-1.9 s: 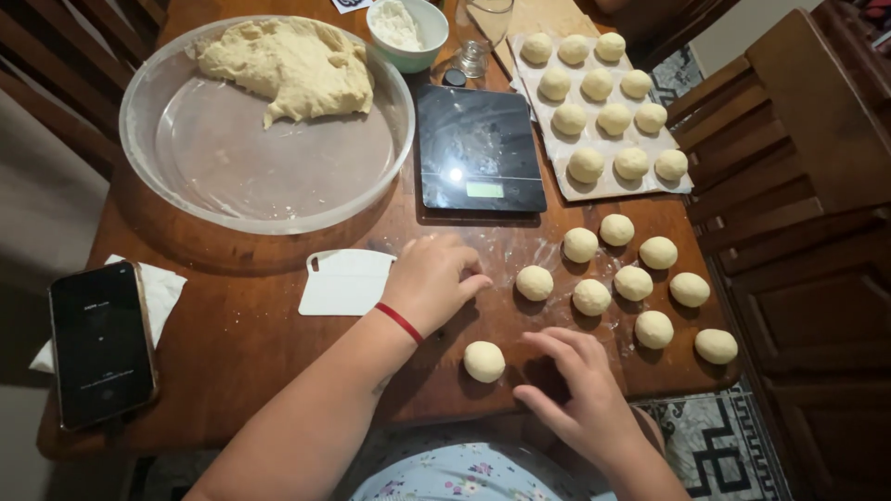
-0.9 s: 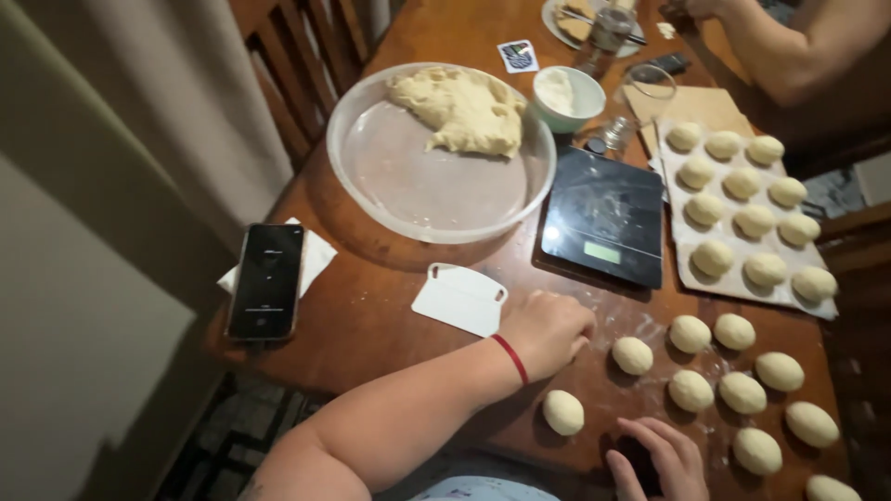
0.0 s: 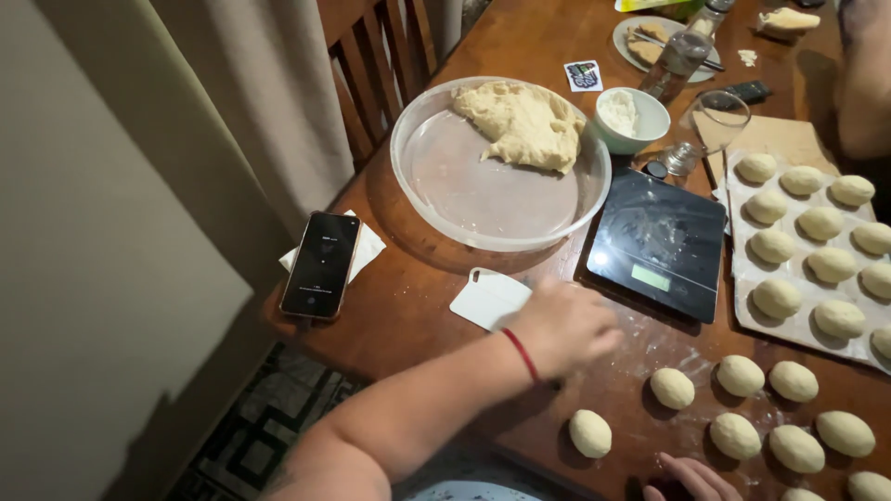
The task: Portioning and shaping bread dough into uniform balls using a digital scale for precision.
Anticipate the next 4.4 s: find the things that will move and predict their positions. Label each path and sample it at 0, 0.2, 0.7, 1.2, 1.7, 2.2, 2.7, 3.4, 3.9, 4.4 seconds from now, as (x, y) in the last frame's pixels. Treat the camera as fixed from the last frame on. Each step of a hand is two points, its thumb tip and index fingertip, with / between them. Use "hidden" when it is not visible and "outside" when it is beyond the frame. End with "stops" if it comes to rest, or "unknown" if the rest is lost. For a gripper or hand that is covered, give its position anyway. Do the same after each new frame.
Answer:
round dough ball: (590, 433) (590, 433) (590, 433) (590, 433) (590, 433) (590, 433) (558, 423) hidden hidden (614, 370)
white plastic dough scraper: (490, 299) (530, 323) (475, 297) (401, 278) (555, 312) (501, 302) (454, 293) stops
left hand: (619, 328)/(591, 343) (534, 318)/(550, 286) (496, 282)/(504, 272) (400, 244)/(390, 244) (567, 279)/(553, 274) (521, 271)/(508, 264) (552, 270)/(553, 247) (568, 301)/(577, 283) (567, 296)/(576, 280) (566, 295)/(573, 282)
right hand: (645, 483)/(657, 456) (645, 489)/(659, 458) (644, 487)/(664, 464) (635, 493)/(651, 467) outside/(666, 478) (634, 489)/(654, 440) (547, 431)/(567, 387) (537, 365)/(560, 320) (556, 382)/(572, 332) (613, 388)/(622, 338)

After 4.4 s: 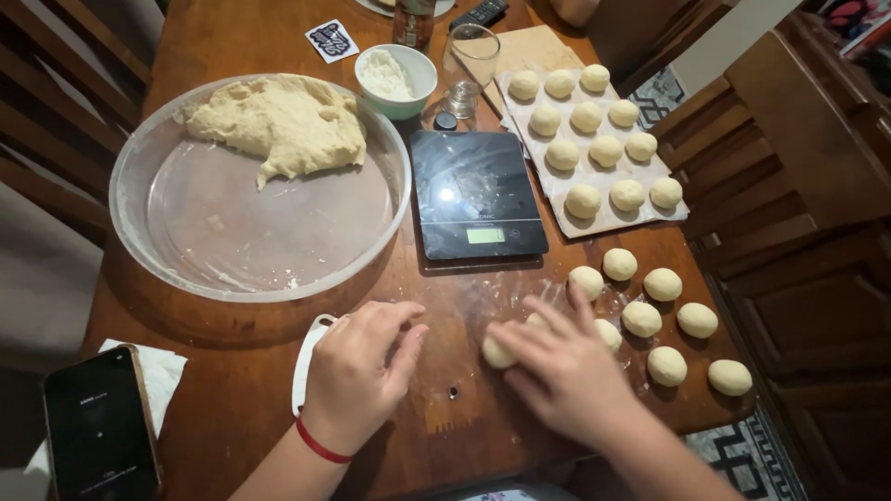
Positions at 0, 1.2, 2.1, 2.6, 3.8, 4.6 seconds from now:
round dough ball: (498, 349) hidden (486, 352) (475, 377) (494, 180) hidden
left hand: (419, 328)/(420, 312) (387, 347)/(390, 367) (425, 331)/(412, 287) (421, 328)/(415, 288) (439, 354)/(429, 311) (436, 353)/(431, 314)
right hand: (505, 376)/(491, 328) (444, 394)/(428, 355) (494, 357)/(482, 329) (478, 402)/(475, 357) (494, 201)/(478, 164) (469, 224)/(444, 197)

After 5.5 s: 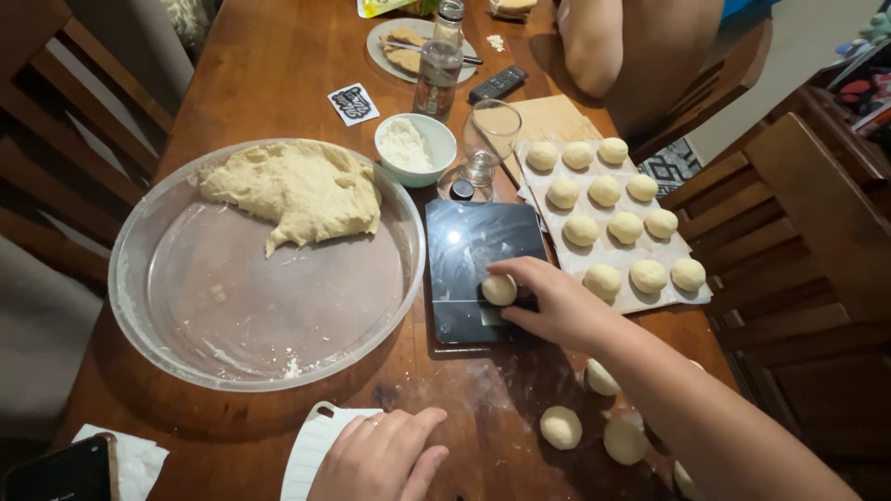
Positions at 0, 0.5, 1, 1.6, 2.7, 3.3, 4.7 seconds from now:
round dough ball: (498, 288) (511, 404) (520, 408) (531, 411) (505, 416) stops
left hand: (440, 450)/(440, 416) (430, 448)/(430, 446) (423, 439)/(428, 424) (521, 444)/(557, 390) (563, 448)/(563, 391) (548, 492)/(546, 467) outside
right hand: (505, 313)/(490, 270) (520, 427)/(509, 389) (804, 478)/(797, 450) outside outside outside outside

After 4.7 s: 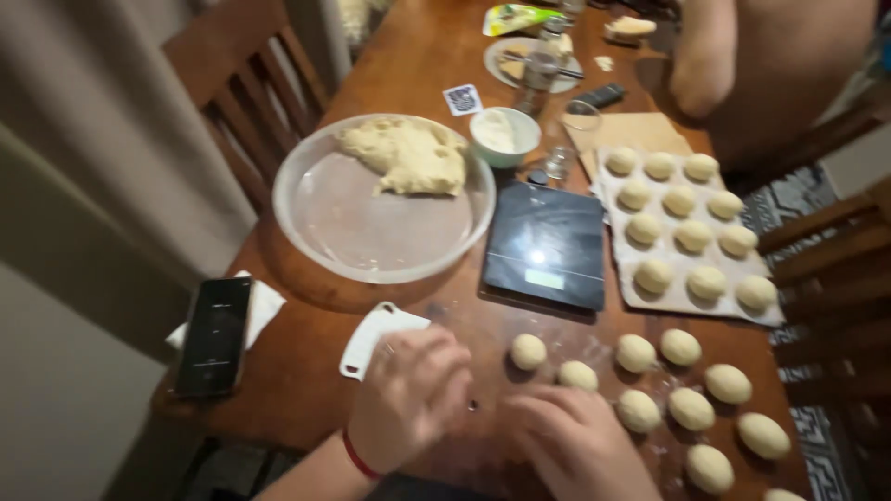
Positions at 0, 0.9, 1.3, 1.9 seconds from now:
white plastic dough scraper: (376, 341) (397, 331) (443, 139) (429, 172)
left hand: (465, 374)/(465, 354) (370, 233)/(369, 228) (389, 246)/(383, 239) (394, 242)/(377, 239)
right hand: (514, 426)/(503, 408) (422, 329)/(392, 311) (462, 137)/(452, 121) (429, 175)/(441, 156)

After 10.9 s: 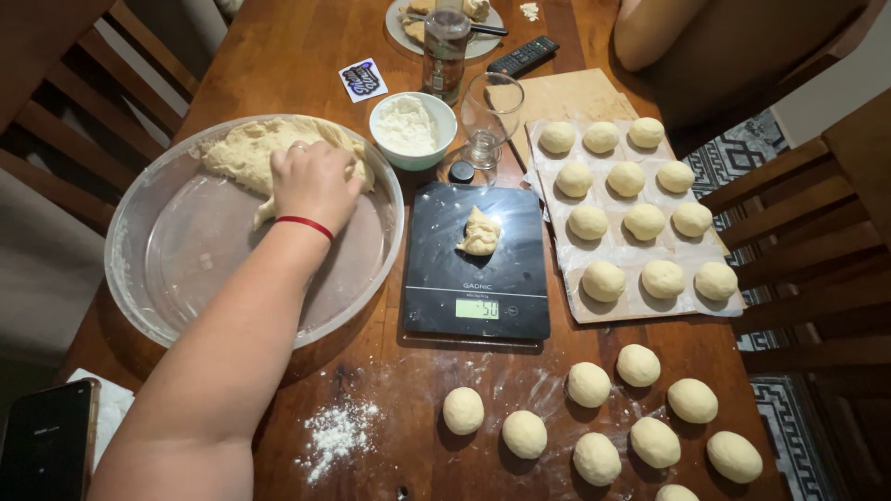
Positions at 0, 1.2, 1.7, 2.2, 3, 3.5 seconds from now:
white plastic dough scraper: hidden hidden hidden (528, 380) (278, 188) (284, 226)
small rough lump of dough: (479, 232) (440, 324) (399, 380) stops
small elongated piece of dough: hidden (286, 228) (286, 228) (287, 218) (267, 229) (254, 269)
left hand: (360, 179)/(353, 171) (429, 329)/(431, 311) (334, 254)/(289, 205) (288, 218)/(286, 212) (254, 214)/(245, 211) (241, 251)/(250, 254)

